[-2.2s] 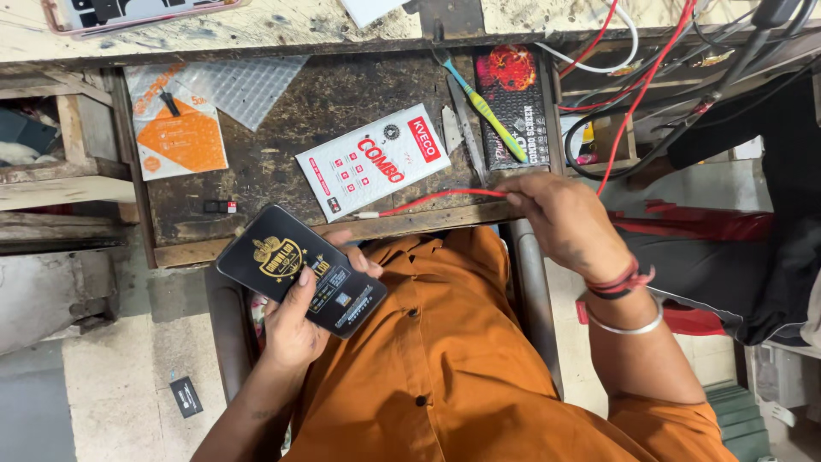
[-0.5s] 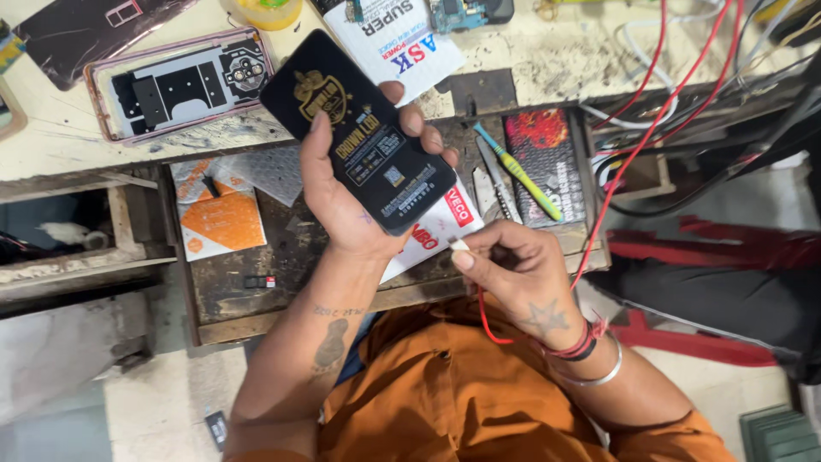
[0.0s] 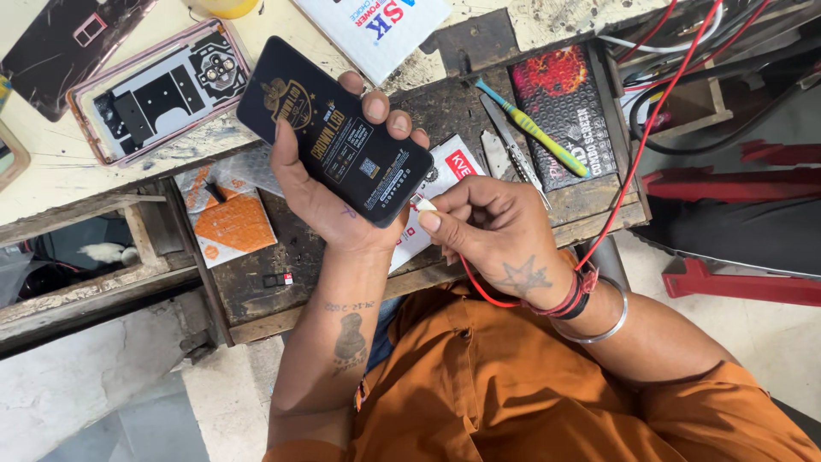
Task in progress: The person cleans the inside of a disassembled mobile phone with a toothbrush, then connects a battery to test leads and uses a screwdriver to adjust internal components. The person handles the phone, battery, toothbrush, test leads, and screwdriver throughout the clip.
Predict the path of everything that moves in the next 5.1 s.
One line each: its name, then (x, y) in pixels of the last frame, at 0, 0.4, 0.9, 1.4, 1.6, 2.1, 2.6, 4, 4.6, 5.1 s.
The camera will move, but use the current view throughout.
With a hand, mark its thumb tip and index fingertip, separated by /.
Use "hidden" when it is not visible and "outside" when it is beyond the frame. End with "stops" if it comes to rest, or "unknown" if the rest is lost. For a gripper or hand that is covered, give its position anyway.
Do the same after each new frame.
smartphone with open back: (335, 131) (312, 120) (310, 103) (317, 96) (312, 90) (331, 109) (390, 123) (323, 34) (331, 44) (323, 68)
red charging cable: (507, 304) (505, 302) (506, 295) (508, 294) (507, 293) (501, 295) (500, 267) stops
left hand: (279, 124)/(354, 94) (263, 123)/(341, 87) (271, 112)/(354, 78) (287, 105)/(369, 78) (285, 100)/(369, 75) (259, 109)/(406, 94) (314, 98)/(441, 117) (255, 11)/(378, 21) (259, 20)/(385, 42) (252, 41)/(375, 54)
right hand: (428, 219)/(431, 221) (415, 209)/(420, 214) (416, 197)/(421, 203) (420, 191)/(425, 196) (418, 187)/(423, 193) (447, 196)/(434, 186) (490, 75)/(472, 84) outside outside outside/(436, 6)

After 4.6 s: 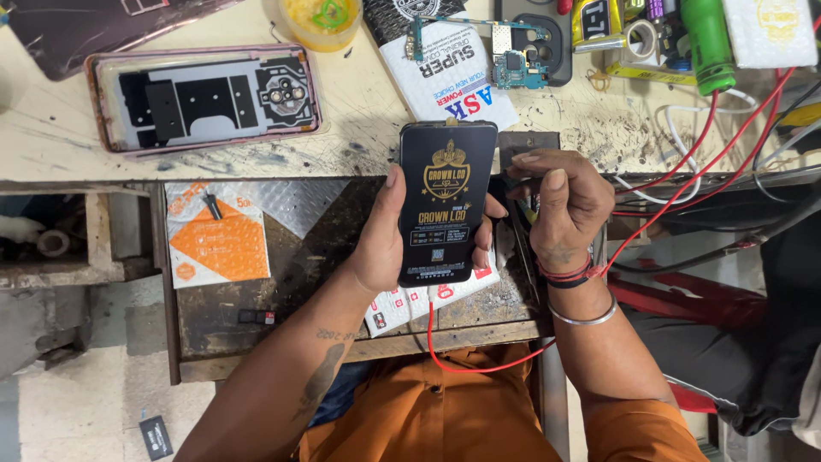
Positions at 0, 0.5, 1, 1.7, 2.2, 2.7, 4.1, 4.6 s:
smartphone with open back: (444, 203) (433, 224) (447, 244) (447, 241) (444, 245) (445, 249) (450, 254) (449, 255)
left hand: (385, 164)/(489, 213) (374, 181)/(483, 226) (389, 201)/(496, 243) (388, 191)/(495, 229) (385, 199)/(492, 239) (387, 198)/(499, 243) (390, 195)/(509, 246) (388, 195)/(509, 245)
right hand: (556, 170)/(531, 163) (547, 194)/(527, 184) (556, 203)/(532, 194) (519, 313)/(525, 255) (521, 294)/(515, 233) (539, 217)/(536, 208) (553, 216)/(547, 208) (552, 215)/(548, 209)

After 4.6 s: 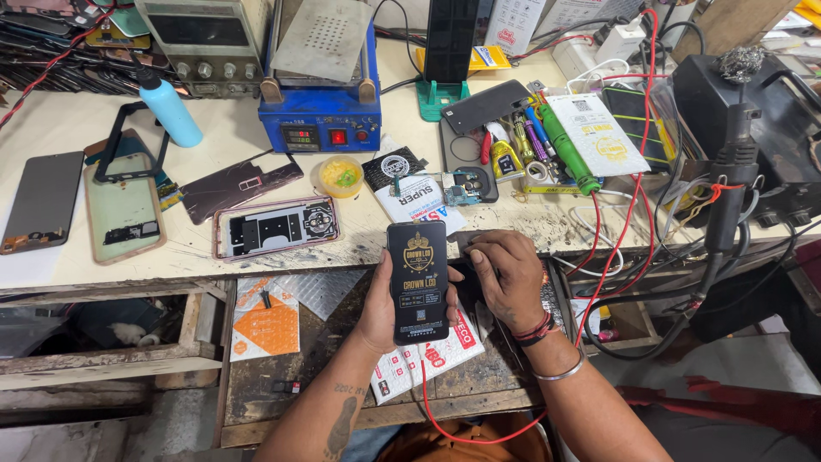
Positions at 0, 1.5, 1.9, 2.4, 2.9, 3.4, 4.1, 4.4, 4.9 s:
smartphone with open back: (418, 282) (424, 285) (425, 283) (423, 281) (423, 283) (424, 283) (427, 285) (426, 285) (426, 298)
left hand: (379, 248)/(454, 274) (378, 255)/(450, 281) (375, 255)/(450, 280) (368, 256)/(449, 278) (365, 262)/(448, 282) (379, 262)/(448, 284) (408, 275)/(452, 282) (411, 279)/(450, 282) (410, 306)/(455, 286)
right hand: (473, 251)/(472, 249) (466, 254)/(467, 254) (466, 254)/(467, 256) (470, 253)/(470, 257) (470, 255)/(472, 260) (471, 256)/(471, 261) (472, 255)/(472, 260) (471, 256)/(471, 261) (484, 321)/(481, 312)

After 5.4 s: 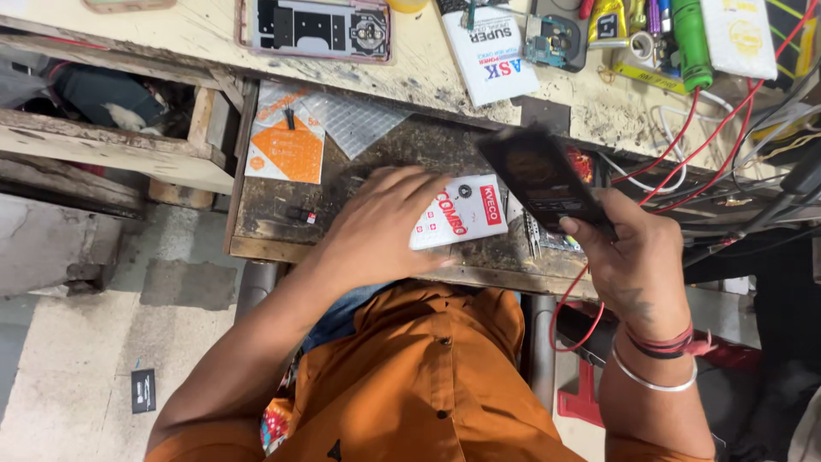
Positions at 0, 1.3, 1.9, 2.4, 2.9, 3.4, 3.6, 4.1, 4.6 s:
smartphone with open back: (545, 181) (448, 200) (446, 199) (447, 212) stops
red charging cable: (564, 349) (612, 295) stops
white KVECO combo packet: (452, 213) (444, 184) stops
left hand: (448, 258)/(442, 173) (400, 245)/(408, 155) (408, 238)/(402, 157) (394, 334)/(398, 297) (395, 317)/(358, 268) (358, 310)/(344, 286) (340, 306)/(324, 272) (361, 294)/(353, 300) (357, 295)/(337, 298)
right hand: (564, 224)/(571, 207) (468, 238)/(464, 188) (467, 240)/(475, 176) (471, 252)/(483, 204) (484, 269)/(498, 225) (474, 264)/(490, 219) (475, 264)/(491, 220) (483, 260)/(498, 215) (482, 260)/(496, 215)

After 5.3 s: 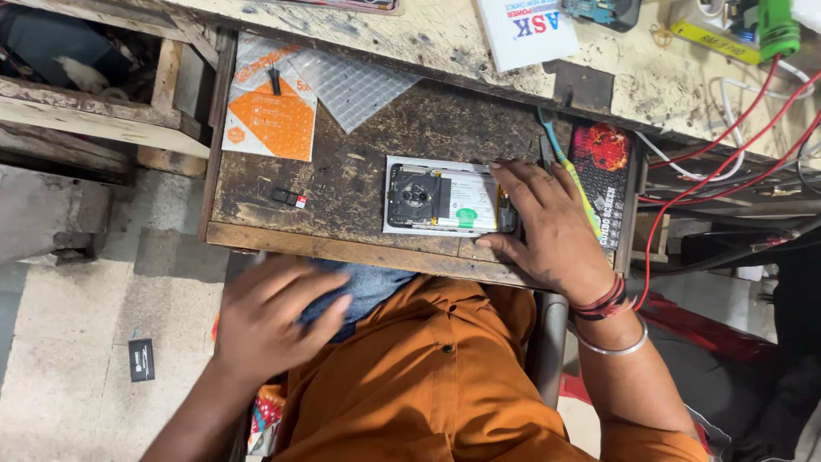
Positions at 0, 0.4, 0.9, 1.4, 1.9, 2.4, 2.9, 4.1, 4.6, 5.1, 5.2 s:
green cylindrical rotary tool: (776, 26) (776, 26) (776, 26) (776, 26) (776, 26) (776, 26) (776, 26) outside outside outside (789, 13)
left hand: (349, 296)/(340, 277) (401, 222)/(395, 130) (404, 219)/(398, 138) (299, 195)/(298, 177) (284, 150)/(276, 125) (357, 153)/(360, 128) (364, 168)/(368, 147) (345, 161)/(348, 139) (333, 170)/(333, 147) (356, 169)/(355, 153) (356, 168)/(356, 151)
right hand: (479, 243)/(498, 168) (510, 203)/(537, 142) (556, 186)/(565, 172) (579, 187)/(589, 171) (576, 186)/(592, 169) (605, 178)/(618, 159) (670, 99)/(692, 73) outside outside (698, 77)/(729, 32) (656, 118)/(682, 81)

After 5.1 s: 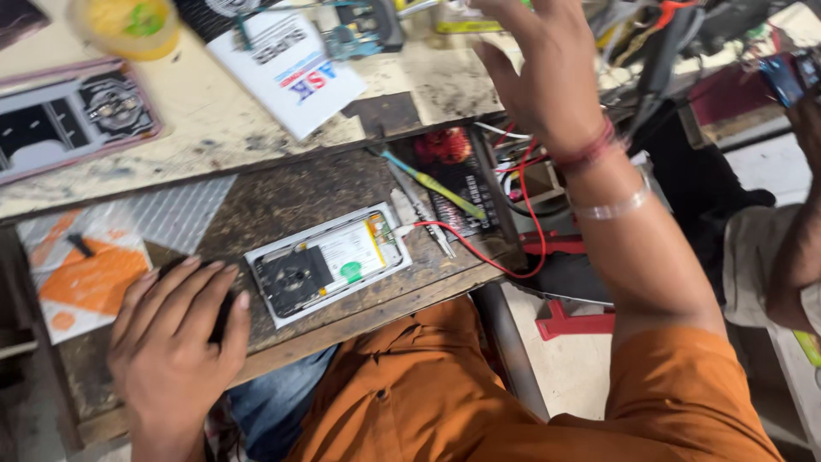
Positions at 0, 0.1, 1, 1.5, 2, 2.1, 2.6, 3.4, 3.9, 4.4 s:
small blue screwdriver: hidden hidden hidden hidden outside outside (516, 195) (402, 277) (336, 291) (345, 291)
green cylindrical rotary tool: outside (520, 4) outside outside outside outside hidden hidden hidden hidden
left hand: (234, 289)/(226, 274) (234, 288)/(226, 272) (236, 278)/(226, 258) (240, 281)/(229, 261) (240, 283)/(225, 262) (239, 284)/(226, 263) (258, 304)/(238, 273) (310, 317)/(268, 248) (301, 317)/(266, 255) (302, 318)/(263, 256)
right hand: (487, 75)/(486, 36) (475, 118)/(476, 82) outside outside outside outside (523, 178)/(546, 165) (421, 278)/(400, 266) (361, 297)/(334, 284) (356, 308)/(327, 301)

